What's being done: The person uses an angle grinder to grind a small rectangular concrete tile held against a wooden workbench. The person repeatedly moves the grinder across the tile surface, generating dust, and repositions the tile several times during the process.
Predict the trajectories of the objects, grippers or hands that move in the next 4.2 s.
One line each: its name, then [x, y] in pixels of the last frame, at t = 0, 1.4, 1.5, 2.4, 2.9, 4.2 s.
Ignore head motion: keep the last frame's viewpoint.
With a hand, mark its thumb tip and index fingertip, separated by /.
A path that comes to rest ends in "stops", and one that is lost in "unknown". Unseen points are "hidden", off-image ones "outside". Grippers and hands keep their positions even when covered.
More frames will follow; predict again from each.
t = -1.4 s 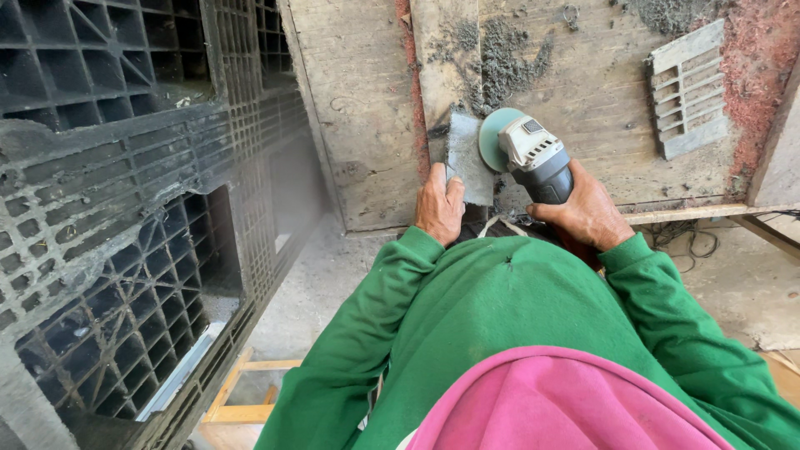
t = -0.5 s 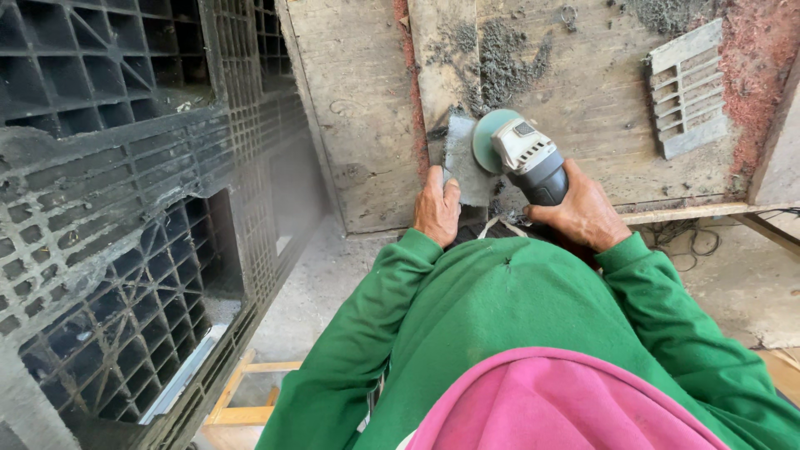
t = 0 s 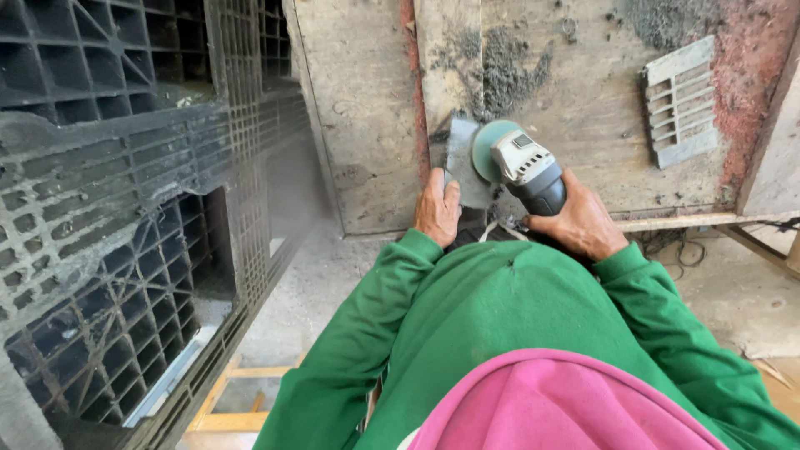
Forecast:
angle grinder with green disc: [528, 169] [552, 149] [542, 151] [547, 160] [543, 159] [529, 161]
left hand: [455, 178]/[448, 183] [448, 172]/[439, 173] [448, 173]/[438, 173] [449, 174]/[438, 176] [448, 175]/[438, 176] [447, 168]/[436, 168]
right hand: [532, 215]/[552, 170] [543, 204]/[573, 171] [537, 208]/[563, 170] [541, 212]/[561, 170] [540, 212]/[560, 167] [527, 213]/[547, 170]

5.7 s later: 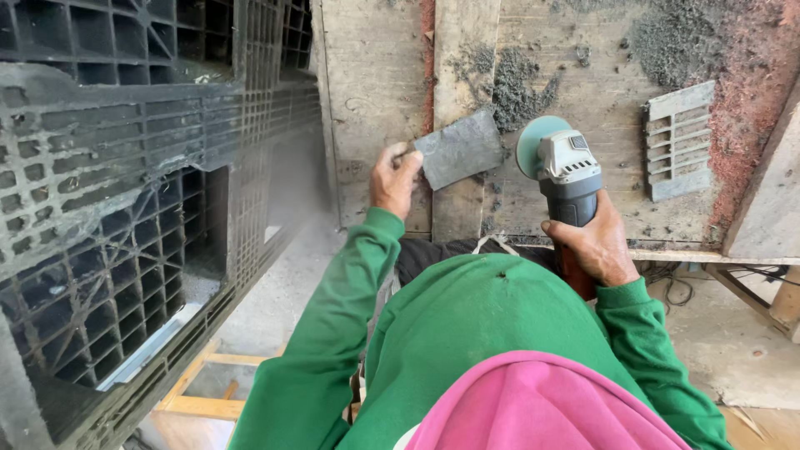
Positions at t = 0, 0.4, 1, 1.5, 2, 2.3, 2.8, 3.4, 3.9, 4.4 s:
angle grinder with green disc: [570, 171] [544, 173] [534, 163] [525, 159] [541, 147] [540, 146] [527, 155] [538, 156] [536, 158] [585, 164]
small grey rectangular tile: [459, 149] [468, 146] [472, 151] [465, 156] [478, 149] [475, 152] [467, 157] [476, 154] [473, 152] [467, 147]
left hand: [417, 157]/[409, 149] [447, 159]/[437, 154] [465, 165]/[453, 162] [466, 167]/[449, 161] [467, 169]/[449, 161] [469, 170]/[451, 161] [468, 171]/[450, 164] [468, 168]/[451, 163] [467, 169]/[451, 163] [448, 162]/[439, 144]
right hand: [548, 226]/[574, 196] [532, 226]/[561, 200] [522, 216]/[552, 181] [516, 212]/[546, 179] [522, 201]/[552, 169] [523, 200]/[555, 166] [518, 209]/[544, 177] [522, 208]/[550, 176] [526, 214]/[556, 177] [561, 211]/[589, 184]

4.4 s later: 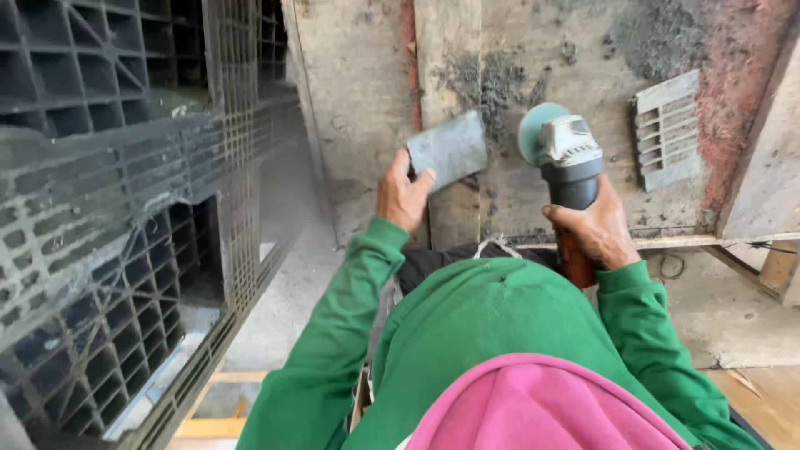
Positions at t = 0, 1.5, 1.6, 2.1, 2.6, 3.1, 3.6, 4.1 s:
angle grinder with green disc: [569, 156] [528, 174] [533, 176] [531, 162] [528, 165] [522, 155] [518, 141] [527, 152]
left hand: [431, 168]/[420, 150] [435, 153]/[427, 150] stops
right hand: [548, 206]/[574, 176] [526, 228]/[551, 193] [528, 228]/[550, 192] [530, 217]/[553, 181] [527, 219]/[550, 180] [523, 211]/[546, 171] [516, 201]/[541, 154] [528, 209]/[553, 171]

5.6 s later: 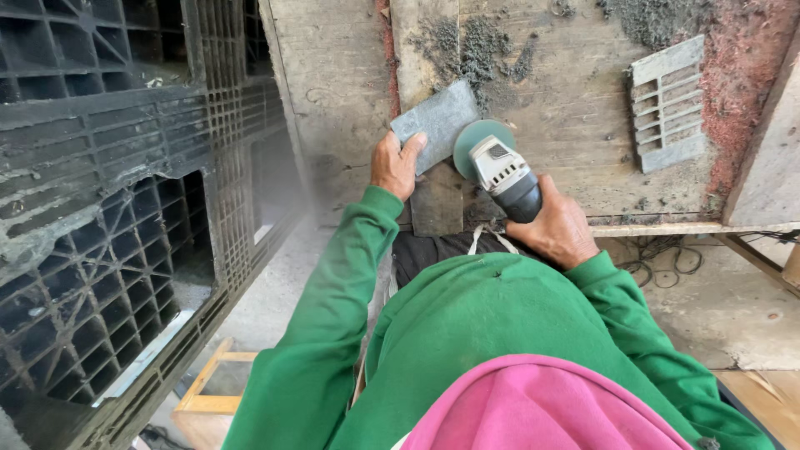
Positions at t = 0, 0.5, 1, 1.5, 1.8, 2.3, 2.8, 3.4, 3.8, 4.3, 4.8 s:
angle grinder with green disc: [505, 175] [512, 140] [500, 129] [494, 121] [488, 122] [515, 111] [503, 126] [515, 126] [520, 123] [590, 148] [543, 161]
small grey rectangular tile: [436, 126] [433, 121] [430, 127] [429, 131] [433, 133] [443, 126] [438, 132] [439, 128] [437, 127] [427, 142] [426, 135]
left hand: [426, 132]/[415, 132] [421, 136]/[414, 134] [426, 134]/[415, 133] [427, 143]/[415, 133] [433, 143]/[421, 134] [430, 145]/[423, 128] [431, 144]/[423, 128] [430, 141]/[421, 123] [427, 138]/[420, 119] [411, 204]/[413, 159] [411, 156]/[391, 147]
right hand: [515, 220]/[538, 185] [514, 200]/[541, 169] [505, 187]/[530, 146] [499, 178]/[527, 136] [491, 177]/[522, 140] [505, 171]/[537, 131] [505, 179]/[535, 137] [514, 182]/[536, 136] [519, 181]/[540, 137] [573, 208]/[593, 175] [536, 220]/[554, 175]

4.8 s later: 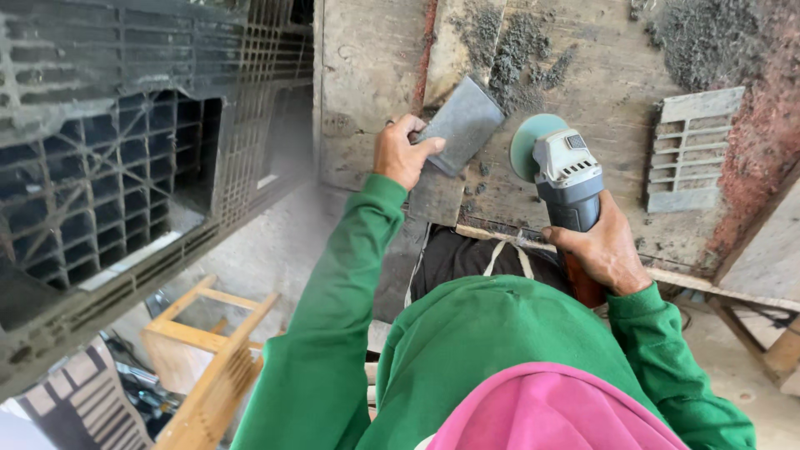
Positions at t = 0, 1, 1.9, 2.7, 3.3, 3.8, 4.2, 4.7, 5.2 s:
angle grinder with green disc: [569, 177] [530, 163] [527, 143] [520, 149] [530, 132] [528, 153] [524, 169] [516, 193] [519, 179]
small grey rectangular tile: [460, 125] [463, 112] [463, 109] [462, 106] [460, 109] [460, 107] [460, 107] stops
left hand: [441, 142]/[423, 128] [448, 138]/[438, 140] stops
right hand: [547, 233]/[574, 195] [509, 211]/[543, 180] [511, 190]/[543, 163] [501, 200]/[534, 172] [507, 185]/[542, 160] [503, 206]/[536, 183] [502, 219]/[533, 194] [493, 235]/[524, 210] [492, 234]/[523, 217]

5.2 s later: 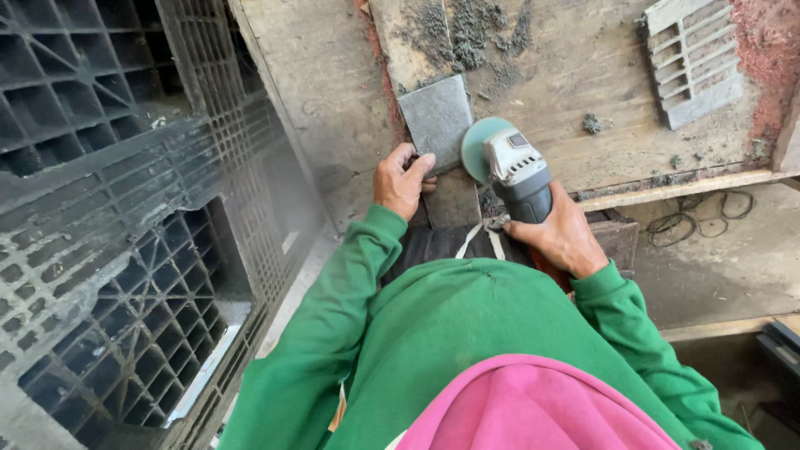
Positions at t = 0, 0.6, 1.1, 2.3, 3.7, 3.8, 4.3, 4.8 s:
angle grinder with green disc: [519, 171] [545, 175] [518, 187] [526, 178] [550, 138] [546, 136] [515, 96] [506, 120]
left hand: [431, 162]/[431, 164] [430, 158]/[428, 158] [432, 158]/[428, 165] [436, 160]/[432, 170] [415, 123]/[401, 111] [420, 117]/[404, 111] [412, 112]/[402, 99] [412, 115]/[403, 100]
right hand: [512, 234]/[538, 203] [526, 230]/[556, 195] [512, 238]/[540, 206] [522, 227]/[553, 196] [551, 201]/[568, 152] [548, 197]/[570, 150] [521, 159]/[537, 109] [517, 178]/[534, 127]

